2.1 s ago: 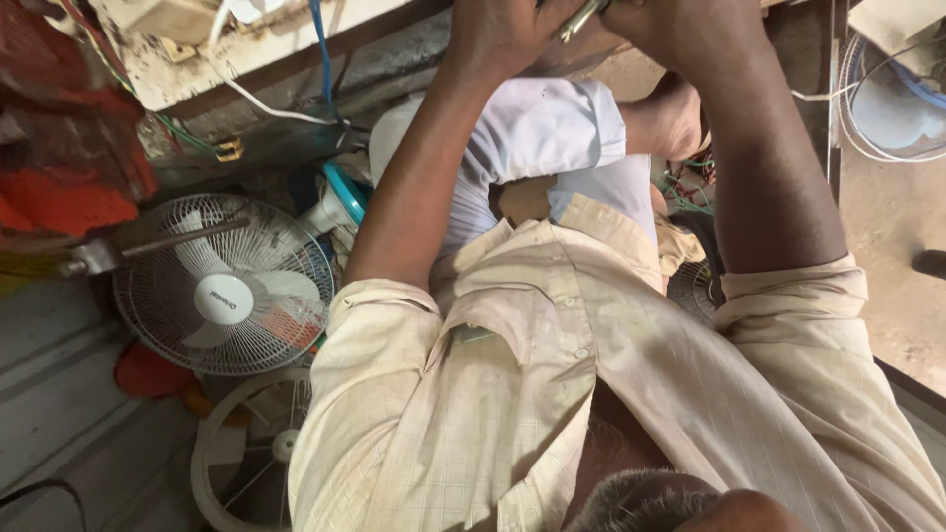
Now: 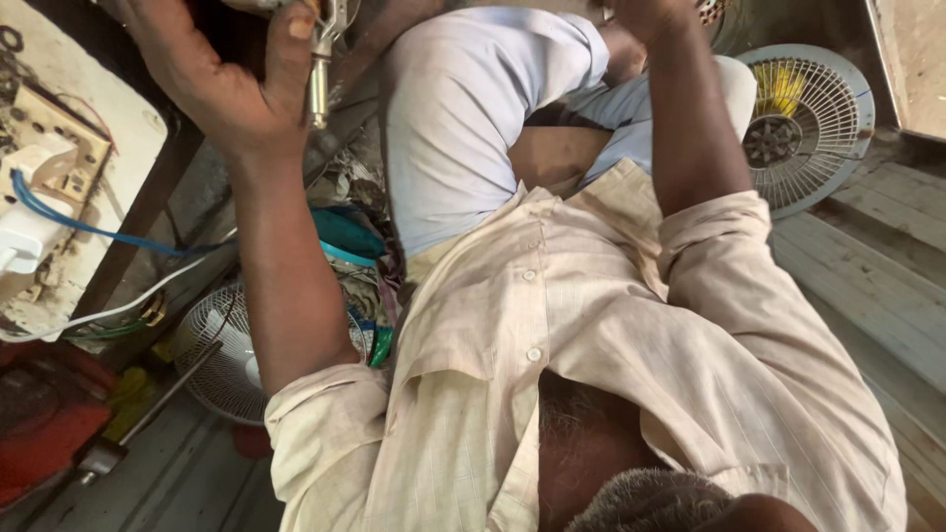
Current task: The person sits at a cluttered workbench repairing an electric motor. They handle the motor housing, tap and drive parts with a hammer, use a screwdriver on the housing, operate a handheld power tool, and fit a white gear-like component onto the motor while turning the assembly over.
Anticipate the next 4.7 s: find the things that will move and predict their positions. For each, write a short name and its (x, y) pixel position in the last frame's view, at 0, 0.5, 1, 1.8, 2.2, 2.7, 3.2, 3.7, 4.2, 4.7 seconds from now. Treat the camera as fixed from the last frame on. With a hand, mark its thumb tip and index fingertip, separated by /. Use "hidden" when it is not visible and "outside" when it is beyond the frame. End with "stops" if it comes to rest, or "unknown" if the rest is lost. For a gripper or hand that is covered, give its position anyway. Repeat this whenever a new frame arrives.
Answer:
electric fan motor with shaft and windings: (296, 12) (288, 3) outside outside outside outside outside outside outside outside
left hand: (298, 42)/outside (298, 40)/outside outside (355, 51)/outside (322, 46)/outside (339, 23)/outside (328, 43)/outside (327, 34)/outside (310, 4)/outside outside

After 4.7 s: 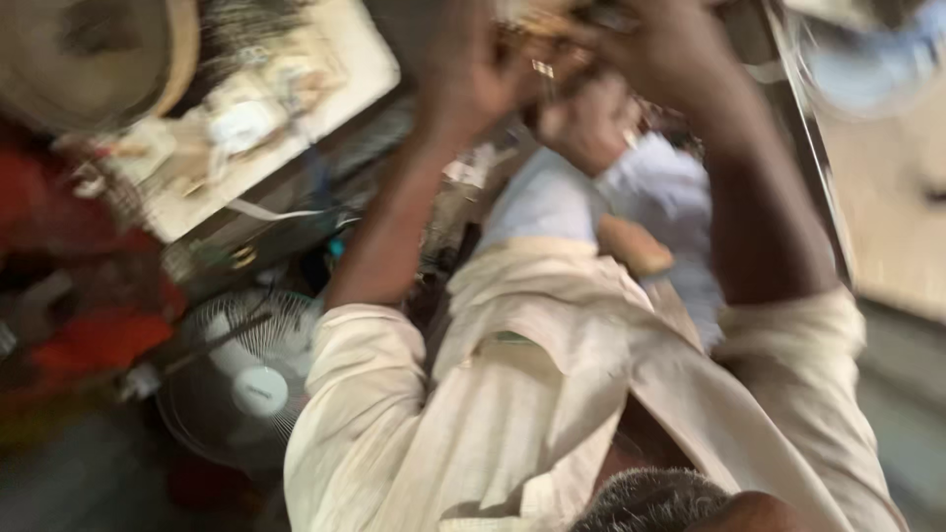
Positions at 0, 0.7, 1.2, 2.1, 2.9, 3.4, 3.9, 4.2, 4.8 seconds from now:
electric fan motor with shaft and windings: (535, 15) outside (564, 7) outside outside outside outside (568, 28) (589, 47)
round metal motor end cover: outside outside outside hidden (699, 102) (665, 94) (673, 121) (746, 112) (630, 73)
left hand: (536, 45)/outside (554, 64)/outside (555, 55)/outside (567, 62)/outside (549, 60)/outside (568, 29)/outside (552, 13)/outside (514, 6)/outside (564, 38)/(586, 20)
right hand: (571, 48)/(591, 9) outside outside unknown

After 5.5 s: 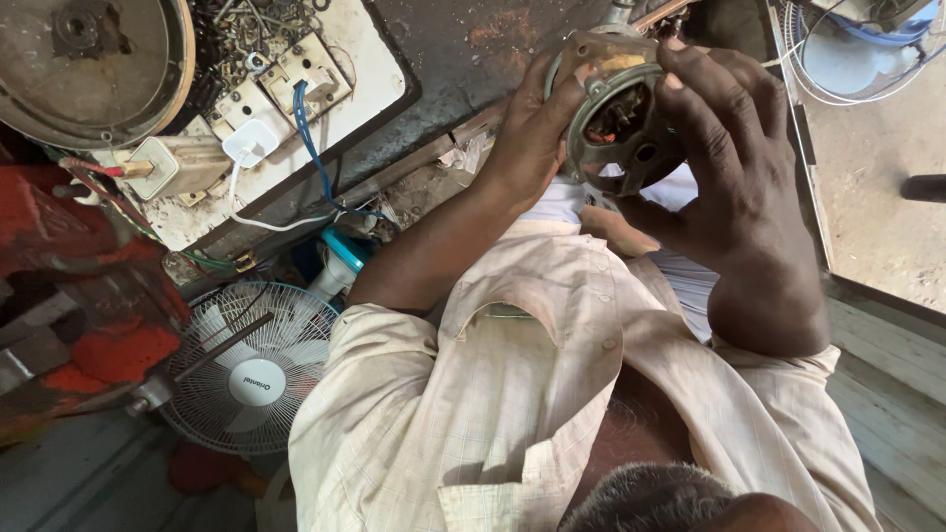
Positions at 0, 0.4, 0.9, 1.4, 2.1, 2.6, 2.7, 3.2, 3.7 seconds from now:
electric fan motor with shaft and windings: (599, 77) (602, 73) (597, 76) (599, 71) (600, 80) (600, 77) (598, 83) (604, 99) (600, 110)
round metal motor end cover: (627, 130) (634, 131) (626, 136) (616, 121) (630, 127) (633, 130) (634, 134) (639, 161) (643, 168)
left hand: (578, 76)/(585, 43) (575, 75)/(583, 42) (568, 80)/(579, 46) (545, 63)/(596, 60) (569, 112)/(575, 57) (580, 116)/(573, 53) (593, 139)/(566, 41) (597, 143)/(568, 57) (615, 155)/(569, 69)
right hand: (600, 199)/(667, 84) (600, 201)/(679, 95) (599, 203)/(664, 89) (600, 188)/(647, 80) (594, 178)/(670, 91) (582, 187)/(667, 89) (584, 185)/(674, 96) (597, 185)/(689, 135) (590, 190)/(684, 140)

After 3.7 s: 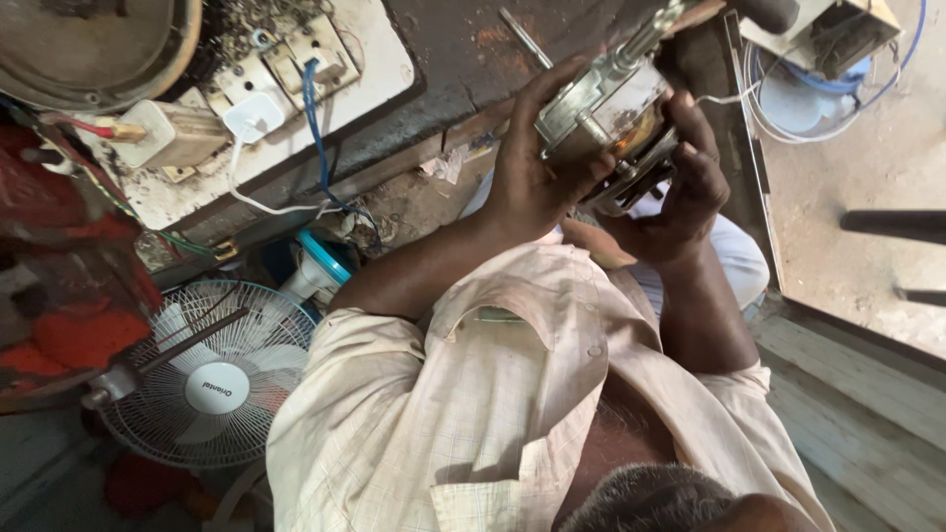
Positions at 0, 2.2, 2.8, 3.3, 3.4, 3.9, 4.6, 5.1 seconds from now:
electric fan motor with shaft and windings: (600, 112) (489, 70) (503, 58) (509, 61) (502, 62) (500, 8) outside (500, 8)
grey spoked metal motor end cover: hidden hidden hidden outside (619, 18) (578, 49) (606, 52) (548, 35)
left hand: (612, 157)/(573, 71) (424, 58)/(476, 24) (444, 59)/(481, 18) (449, 56)/(487, 25) (441, 54)/(476, 18) (440, 0)/outside (462, 2)/outside (459, 11)/outside

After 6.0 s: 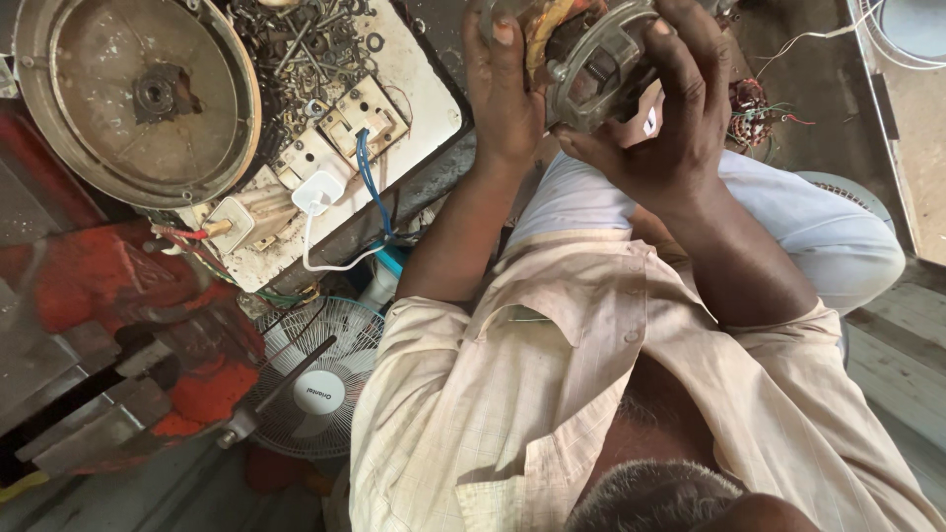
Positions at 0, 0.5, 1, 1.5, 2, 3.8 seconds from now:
electric fan motor with shaft and windings: (544, 30) (533, 34) (525, 38) (518, 41) (542, 34) (508, 46)
grey spoked metal motor end cover: (606, 66) (576, 71) (562, 78) (557, 71) (587, 72) outside
left hand: (491, 36)/outside (472, 35)/(519, 4) (456, 32)/(525, 11) (456, 36)/(507, 18) (512, 49)/(502, 0) (439, 56)/(492, 13)
right hand: (563, 134)/(656, 34) (554, 136)/(623, 43) (545, 148)/(612, 52) (541, 131)/(602, 30) (552, 126)/(632, 26) outside

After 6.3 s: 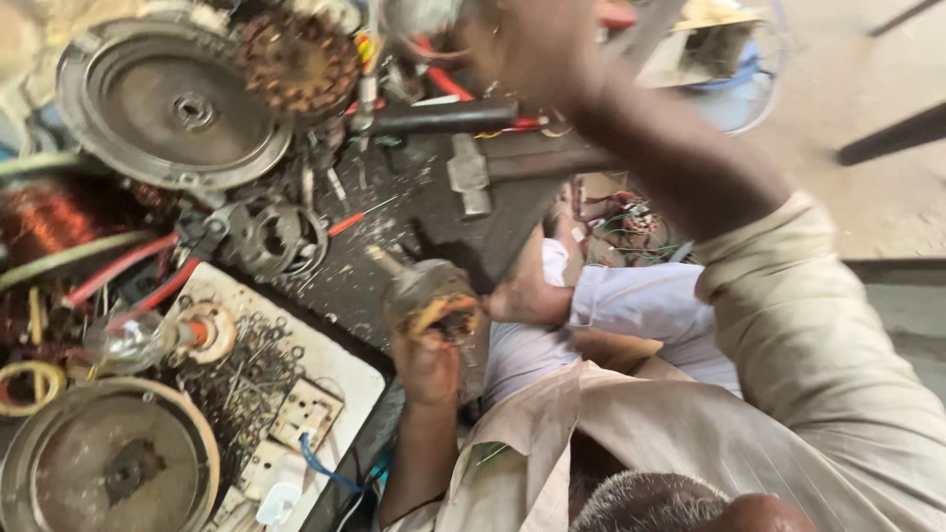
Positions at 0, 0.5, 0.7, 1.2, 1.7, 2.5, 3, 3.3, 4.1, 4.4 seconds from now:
electric fan motor with shaft and windings: (433, 303) (374, 300) (380, 294) (428, 272) (433, 270) (435, 265) (425, 261) (434, 262) (432, 263) (444, 272)
motor end cover with white plastic gearbox: (429, 21) (443, 250) (448, 257) (479, 235) (477, 235) (544, 258) (466, 344) (464, 308) (478, 306) (508, 290)
left hand: (432, 340)/(414, 281) (339, 329)/(355, 266) (343, 324)/(363, 264) (425, 290)/(408, 258) (395, 293)/(398, 254) (402, 285)/(397, 248) (401, 291)/(403, 252) (396, 298)/(411, 252) (438, 306)/(406, 254) (497, 305)/(414, 262)
right hand: (462, 91)/(444, 57) (488, 304)/(451, 297) (495, 315)/(465, 307) (494, 270)/(508, 214) (486, 265)/(492, 208) (540, 276)/(567, 251) (467, 374)/(498, 336) (469, 324)/(490, 302) (476, 320)/(503, 301) (496, 313)/(538, 271)

